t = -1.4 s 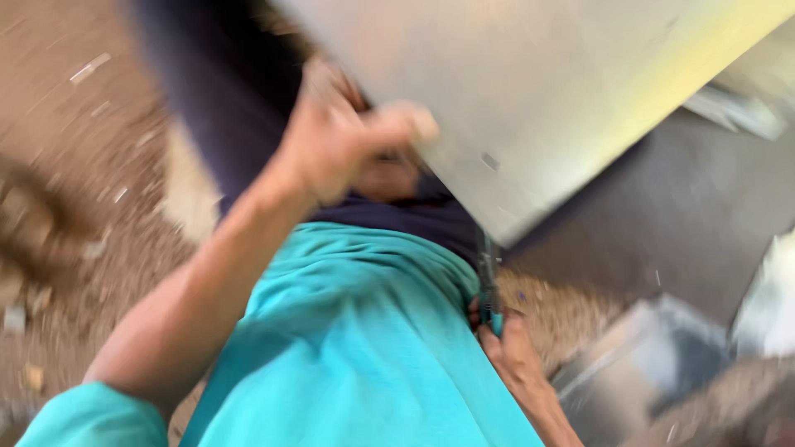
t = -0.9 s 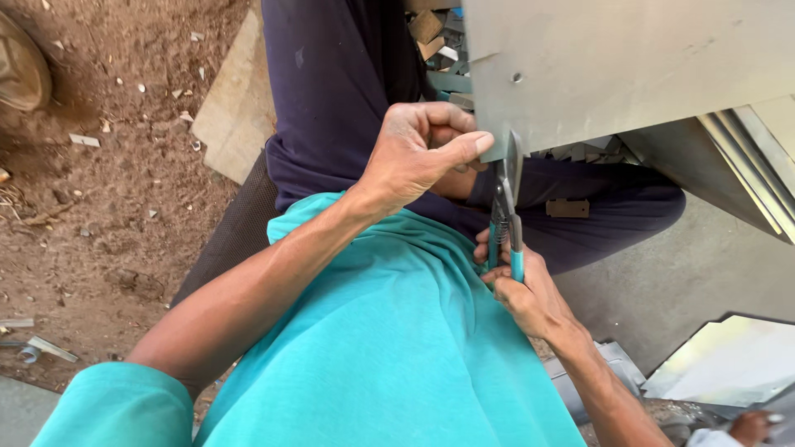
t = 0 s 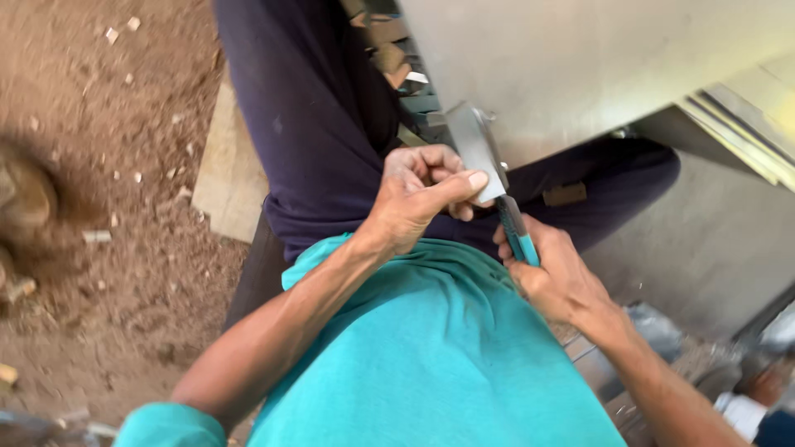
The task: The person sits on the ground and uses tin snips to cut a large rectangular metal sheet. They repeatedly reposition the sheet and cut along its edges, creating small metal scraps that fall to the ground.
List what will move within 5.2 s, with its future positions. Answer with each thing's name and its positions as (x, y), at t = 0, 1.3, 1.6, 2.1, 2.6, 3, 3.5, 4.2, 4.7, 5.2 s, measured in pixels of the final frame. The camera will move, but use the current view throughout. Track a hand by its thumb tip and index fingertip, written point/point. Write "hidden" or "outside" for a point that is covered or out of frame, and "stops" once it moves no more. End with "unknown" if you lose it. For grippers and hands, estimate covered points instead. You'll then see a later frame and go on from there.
tin snips with teal handles: (509, 214) (436, 235) (356, 245) (541, 193) (620, 257) (620, 257) (660, 241) (480, 168) (466, 132) (448, 155)
metal sheet with white panel: (584, 68) (519, 16) (477, 20) (558, 36) (625, 88) (655, 111) (591, 65) (495, 25) (481, 35) (477, 51)
left hand: (474, 182)/(464, 187) (374, 120)/(385, 93) (358, 126)/(372, 89) (405, 69)/(408, 79) (657, 206)/(650, 203) (663, 219)/(658, 215) (617, 193)/(613, 188) (424, 128)/(418, 94) (425, 109)/(429, 99) (433, 107)/(433, 101)
right hand: (513, 271)/(502, 253) (546, 237)/(511, 208) (543, 207)/(512, 186) (565, 231)/(540, 214) (538, 303)/(532, 265) (558, 290)/(552, 277) (553, 266)/(545, 257) (547, 236)/(522, 205) (553, 195)/(543, 184) (454, 256)/(444, 233)

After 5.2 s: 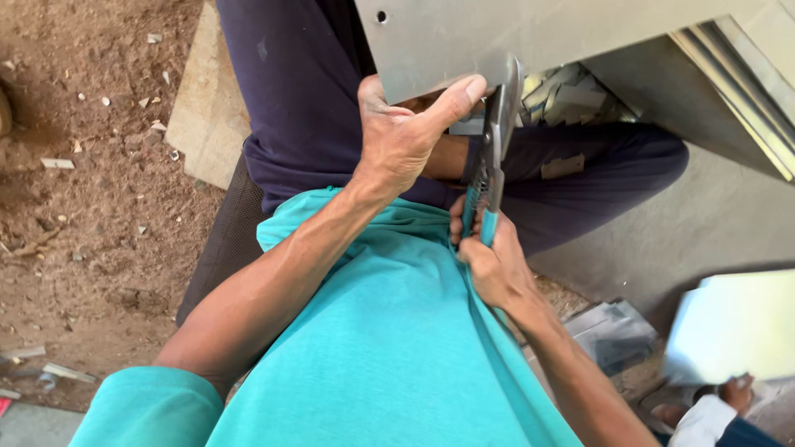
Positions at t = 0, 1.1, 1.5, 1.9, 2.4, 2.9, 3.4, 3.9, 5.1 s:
tin snips with teal handles: (496, 155) (507, 178) (515, 163) (475, 169) (460, 213) (421, 232) stops
metal sheet with white panel: (534, 35) (544, 50) (536, 56) (555, 51) outside outside outside hidden hidden
left hand: (474, 93)/(473, 86) (475, 97)/(475, 95) (473, 96)/(474, 89) (433, 107)/(439, 91) outside (560, 227)/(512, 227) outside unknown
right hand: (466, 255)/(458, 229) (493, 260)/(480, 232) (498, 231)/(491, 227) (476, 252)/(463, 228) (480, 281)/(478, 274) (596, 235)/(592, 191) outside unknown

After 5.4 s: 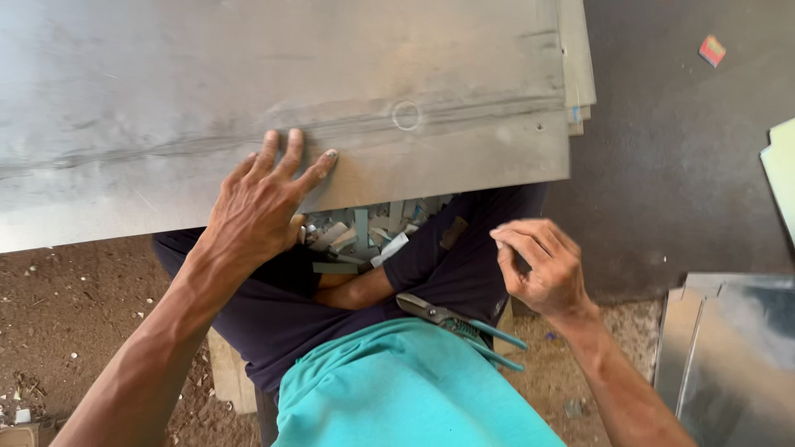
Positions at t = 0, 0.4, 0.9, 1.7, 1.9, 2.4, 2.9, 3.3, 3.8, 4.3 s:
tin snips with teal handles: (456, 327) (456, 327) (456, 327) (456, 327) (456, 327) (456, 327) (456, 327) (521, 295) (421, 229) (446, 233)
large creased metal sheet: (286, 109) (312, 128) (344, 144) (342, 148) (350, 148) (351, 151) (342, 174) (323, 196) (292, 199) (316, 203)
small brown metal marking gauge: (452, 232) (502, 211) (551, 190) (602, 185) (576, 189) (506, 198) (457, 205) stops
left hand: (302, 220)/(337, 146) (423, 206)/(492, 147) (433, 185)/(487, 154) (427, 185)/(487, 151) (427, 186)/(483, 154) (429, 188)/(491, 153) (446, 159)/(453, 160) (275, 246)/(279, 232) (300, 267)/(314, 252) (291, 248)/(305, 237)
right hand: (502, 234)/(497, 228) (467, 237)/(459, 230) (549, 206)/(560, 193) (593, 181)/(594, 174) (587, 204)/(570, 190) (522, 178)/(533, 169) (505, 333)/(493, 301) (525, 315)/(518, 313) (442, 267)/(427, 259) (457, 283)/(448, 271)

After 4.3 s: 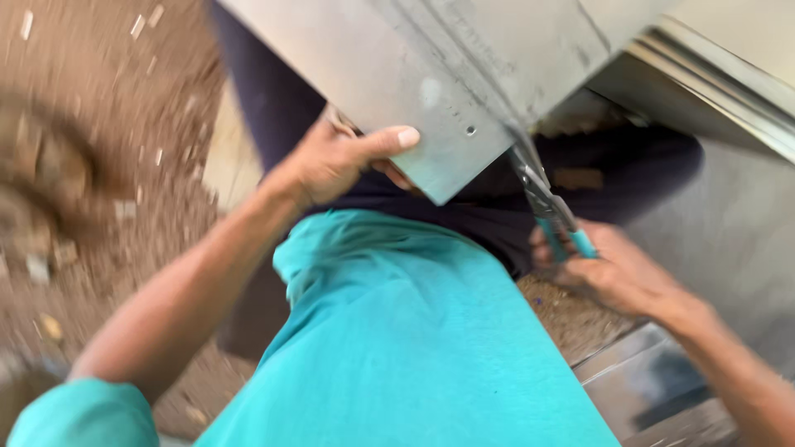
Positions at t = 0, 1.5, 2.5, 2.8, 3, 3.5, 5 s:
tin snips with teal handles: (544, 199) (520, 190) (546, 238) (610, 240) (587, 217) (608, 215) (500, 166)
large creased metal sheet: (441, 75) (397, 37) (423, 2) outside (512, 16) (513, 39) (479, 44)
left hand: (406, 135)/(414, 121) (506, 155)/(500, 158) (587, 188)/(583, 170) (561, 144)/(557, 145) (646, 162)/(631, 146) (636, 171)/(608, 175) (460, 152)/(458, 116)
right hand: (548, 272)/(534, 247) (469, 240)/(461, 232) (493, 283)/(488, 274) (529, 284)/(529, 252) (524, 258)/(523, 221) (544, 252)/(538, 231) (552, 217)/(543, 210)

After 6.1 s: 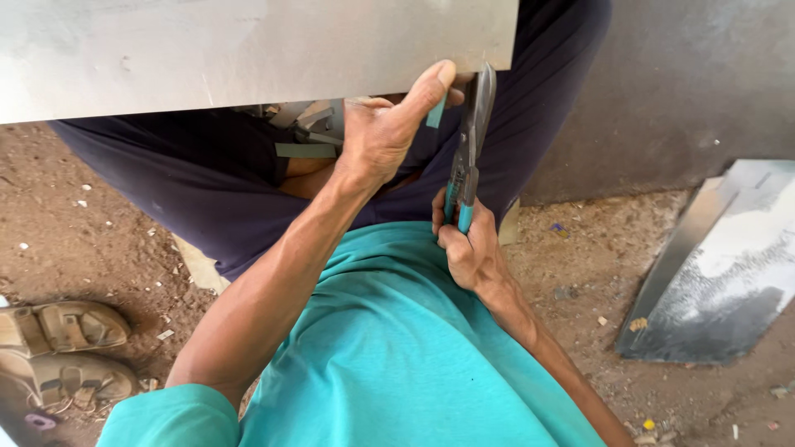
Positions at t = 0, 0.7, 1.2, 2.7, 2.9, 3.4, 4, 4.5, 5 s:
tin snips with teal handles: (470, 151) (505, 196) (430, 152) (486, 127) (496, 161) (472, 170) (273, 155) (289, 126) (350, 114)
large creased metal sheet: (261, 52) (224, 49) (258, 46) (241, 52) (282, 31) (240, 28) (167, 95) (133, 118) (137, 123)
left hand: (446, 80)/(450, 71) (331, 112)/(334, 90) (277, 77)/(303, 73) (418, 34)/(424, 44) (412, 97)/(411, 77) (52, 175)/(88, 173) (125, 158)/(158, 139) (136, 141)/(169, 126) (313, 71)/(328, 55)
right hand: (452, 232)/(443, 218) (484, 246)/(477, 241) (459, 233)/(437, 207) (493, 199)/(504, 190) (473, 223)/(464, 213) (465, 223)/(456, 212) (360, 205)/(339, 191) (382, 165)/(381, 163) (359, 214)/(360, 207)

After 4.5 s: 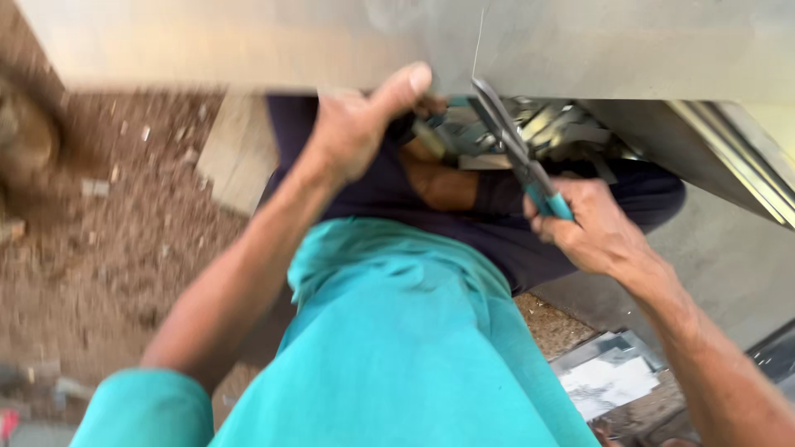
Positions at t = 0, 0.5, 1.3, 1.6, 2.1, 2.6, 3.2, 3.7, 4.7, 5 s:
tin snips with teal handles: (519, 155) (579, 187) (524, 271) (510, 268) (510, 268) (510, 268) (510, 268) (510, 268) (533, 295) (564, 300)
large creased metal sheet: (410, 47) (410, 55) (437, 23) (437, 23) outside (554, 89) (588, 43) (596, 67) (659, 139) (690, 165)
small brown metal marking gauge: (590, 191) (590, 191) (590, 191) (590, 191) (623, 193) (669, 196) (680, 187) (689, 181) (556, 243) (556, 243)
left hand: (421, 80)/(429, 78) (576, 137)/(577, 126) (607, 183)/(600, 155) (267, 11)/outside (307, 82)/(302, 77) (549, 190)/(519, 210) (568, 193)/(530, 218) (573, 191)/(530, 221) (660, 256)/(638, 248) (661, 263)/(647, 258)
right hand: (542, 225)/(533, 219) (509, 252)/(503, 243) (526, 322)/(544, 305) (592, 185)/(603, 164) (555, 149)/(565, 141) (680, 232)/(681, 231) (667, 288)/(656, 272) (715, 221)/(727, 212) (523, 346)/(521, 328) (554, 360)/(545, 317)

